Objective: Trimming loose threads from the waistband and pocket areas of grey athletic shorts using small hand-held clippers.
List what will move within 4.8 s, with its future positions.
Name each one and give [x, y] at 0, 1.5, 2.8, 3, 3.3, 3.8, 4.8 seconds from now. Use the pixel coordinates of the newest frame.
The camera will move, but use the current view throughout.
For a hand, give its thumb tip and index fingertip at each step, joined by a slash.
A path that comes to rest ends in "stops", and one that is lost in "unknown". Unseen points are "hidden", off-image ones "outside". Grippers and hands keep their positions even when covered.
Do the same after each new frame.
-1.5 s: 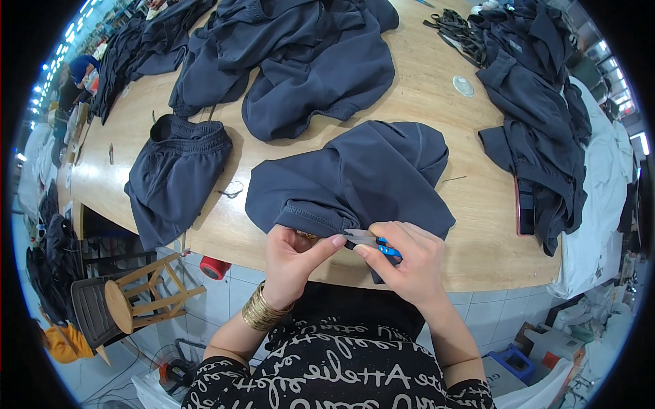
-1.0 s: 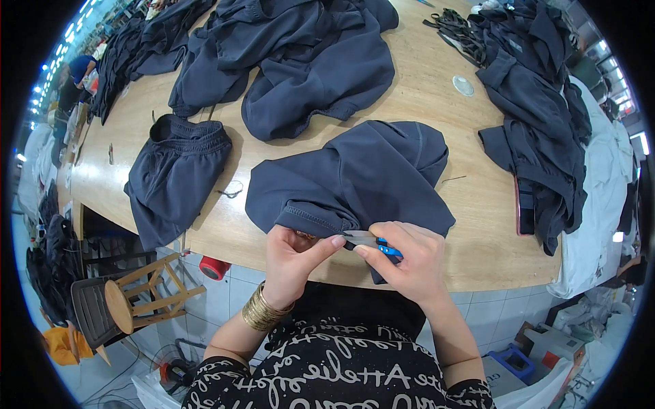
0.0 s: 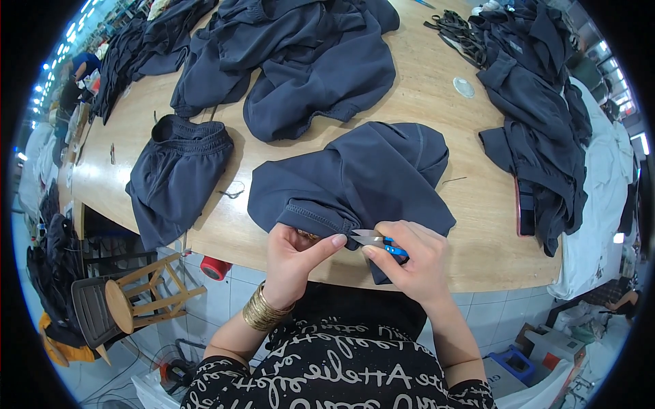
grey athletic shorts: [354, 189] [352, 189] [351, 201] [356, 200] [358, 205] [380, 216] [386, 214]
blue-handled thread clippers: [381, 243] [377, 242] [435, 215] [425, 213] [390, 244] [424, 256] [428, 180]
left hand: [340, 238]/[330, 218] [340, 238]/[329, 214] [317, 296]/[284, 284] [322, 265]/[305, 265] [395, 155]/[402, 144] [404, 163]/[407, 157] [405, 163]/[405, 160]
right hand: [363, 247]/[382, 233] [361, 250]/[379, 233] [409, 215]/[423, 205] [410, 211]/[418, 198] [395, 242]/[392, 224] [428, 251]/[422, 237] [422, 182]/[433, 178]

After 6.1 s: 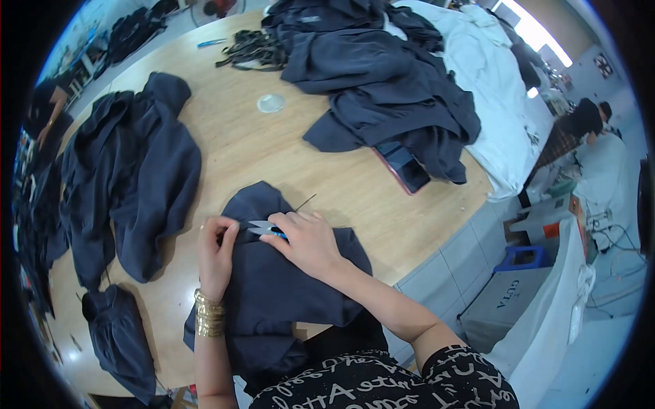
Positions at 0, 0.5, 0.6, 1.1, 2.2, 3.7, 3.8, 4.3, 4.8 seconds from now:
blue-handled thread clippers: [269, 230] [420, 183] [422, 176] [433, 168] [428, 171] [402, 145] [401, 145] [402, 161] [304, 213]
left hand: [237, 230]/[234, 229] [226, 231]/[225, 237] [224, 231]/[224, 238] [224, 231]/[223, 236] [226, 231]/[223, 236] [228, 231]/[225, 237] [228, 231]/[225, 238] [213, 233]/[210, 232] [227, 246]/[230, 243]
right hand: [265, 238]/[274, 223] [410, 180]/[414, 177] [416, 172]/[419, 172] [429, 160]/[427, 162] [423, 168]/[425, 165] [395, 143]/[396, 137] [394, 144]/[395, 138] [390, 160]/[393, 158] [276, 232]/[285, 223]

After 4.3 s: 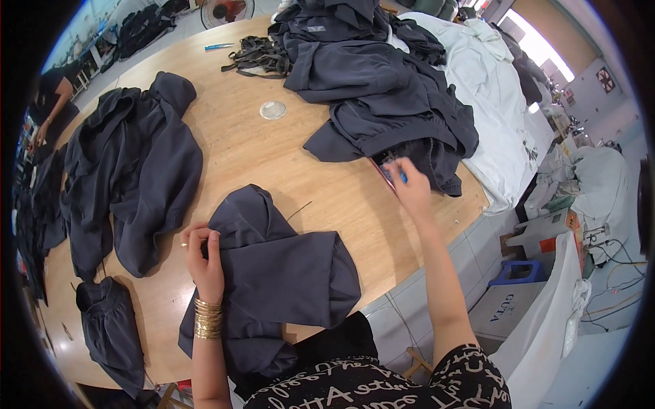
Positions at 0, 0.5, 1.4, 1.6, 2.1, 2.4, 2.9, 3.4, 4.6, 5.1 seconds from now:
grey athletic shorts: [266, 281] [261, 282] [280, 288] [275, 290] [271, 290] [272, 293] [268, 297] [268, 296] [280, 282] [273, 285]
blue-handled thread clippers: [400, 173] [302, 218] [293, 234] [296, 247] [284, 270] [295, 261] [288, 267] [291, 264] [286, 215] [286, 214]
left hand: [213, 232]/[209, 231] [225, 245]/[229, 243] [260, 249]/[258, 240] [259, 262]/[261, 256] [252, 274]/[247, 268] [249, 276]/[254, 272] [249, 278]/[259, 274] [249, 280]/[258, 278] [231, 278]/[227, 276] [220, 266]/[212, 256]
right hand: [388, 171]/[392, 169] [274, 235]/[283, 227] [277, 241]/[276, 227] [271, 256]/[274, 241] [269, 295]/[276, 289] [275, 275]/[285, 253] [281, 281]/[289, 260] [285, 275]/[290, 257] [278, 224]/[284, 216] [278, 220]/[283, 215]

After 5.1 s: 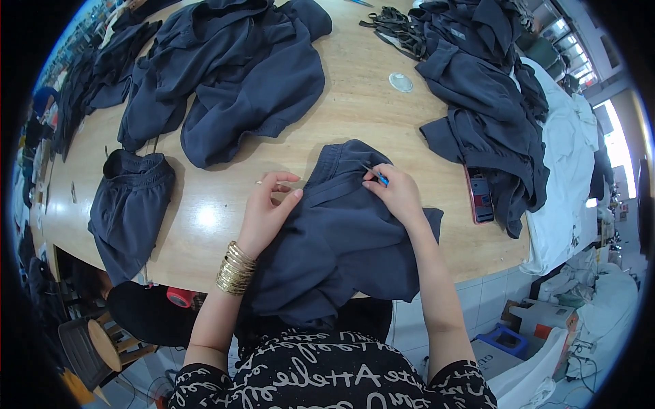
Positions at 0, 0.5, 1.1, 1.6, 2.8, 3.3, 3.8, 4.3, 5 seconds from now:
grey athletic shorts: [338, 235] [339, 236] [318, 237] [319, 209] [351, 251] [341, 245] [348, 246] [348, 234] [295, 202]
blue-handled thread clippers: [379, 177] [457, 159] [421, 139] [604, 137] [420, 196] [397, 246] [391, 247] [417, 263] [395, 261]
left hand: [297, 193]/[293, 180] [294, 185]/[294, 178] [332, 190]/[344, 170] [154, 121]/[188, 125] [335, 223]/[346, 220] [330, 235]/[334, 233] [336, 245]/[328, 233] [335, 233]/[314, 200] [324, 222]/[346, 215]
right hand: [370, 179]/[375, 176] [431, 156]/[429, 160] [391, 163]/[396, 133] [569, 124]/[572, 132] [394, 201]/[406, 181] [364, 240]/[373, 226] [357, 244]/[366, 229] [389, 266]/[410, 240] [369, 264]/[389, 241]

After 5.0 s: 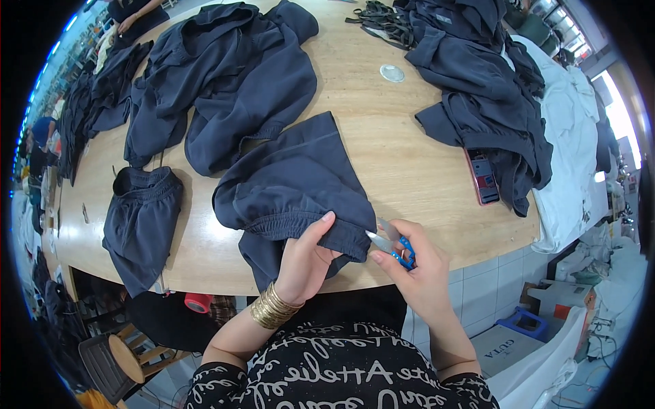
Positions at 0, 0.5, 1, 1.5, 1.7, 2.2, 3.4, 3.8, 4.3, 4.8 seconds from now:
grey athletic shorts: [299, 199] [304, 199] [304, 199] [305, 198] [303, 198] [318, 209] [328, 209] stops
blue-handled thread clippers: [397, 246] [389, 240] [382, 237] [382, 236] [390, 235] [409, 217] [377, 253] [411, 232] [387, 242] [426, 229]
left hand: [326, 215]/[347, 206] [341, 220]/[352, 206] [338, 222]/[354, 209] [341, 220]/[359, 209] [338, 218]/[356, 208] [341, 213]/[342, 186] [333, 218]/[334, 221] [335, 220]/[333, 224] [341, 220]/[337, 228] [341, 235]/[338, 229]
right hand: [372, 252]/[390, 227] [372, 245]/[386, 230] [369, 241]/[383, 226] [370, 238]/[383, 225] [367, 242]/[384, 222] [384, 222]/[378, 218] [369, 248]/[361, 265] [395, 226]/[382, 232] [365, 235]/[370, 228] [397, 235]/[401, 222]

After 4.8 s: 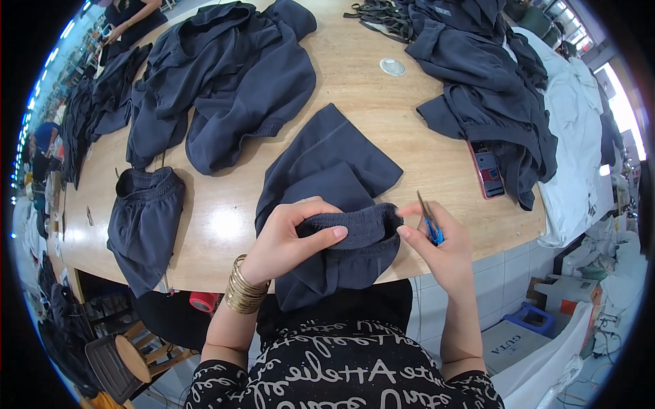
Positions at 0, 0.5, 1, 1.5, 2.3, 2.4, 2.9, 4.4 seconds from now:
blue-handled thread clippers: [430, 223] [419, 220] [429, 220] [394, 247] [410, 242] [393, 238] [405, 239] [388, 245]
left hand: [342, 230]/[339, 224] [342, 235]/[342, 226] [348, 239]/[352, 235] [354, 247]/[358, 239] [355, 242]/[357, 238] [356, 241]/[357, 236] [350, 236]/[351, 231] [347, 226]/[343, 237]
right hand: [400, 230]/[404, 216] [384, 231]/[385, 220] [398, 225]/[406, 205] [370, 249]/[381, 231] [375, 243]/[383, 226] [372, 240]/[380, 224] [385, 253]/[403, 227] [374, 253]/[397, 238]

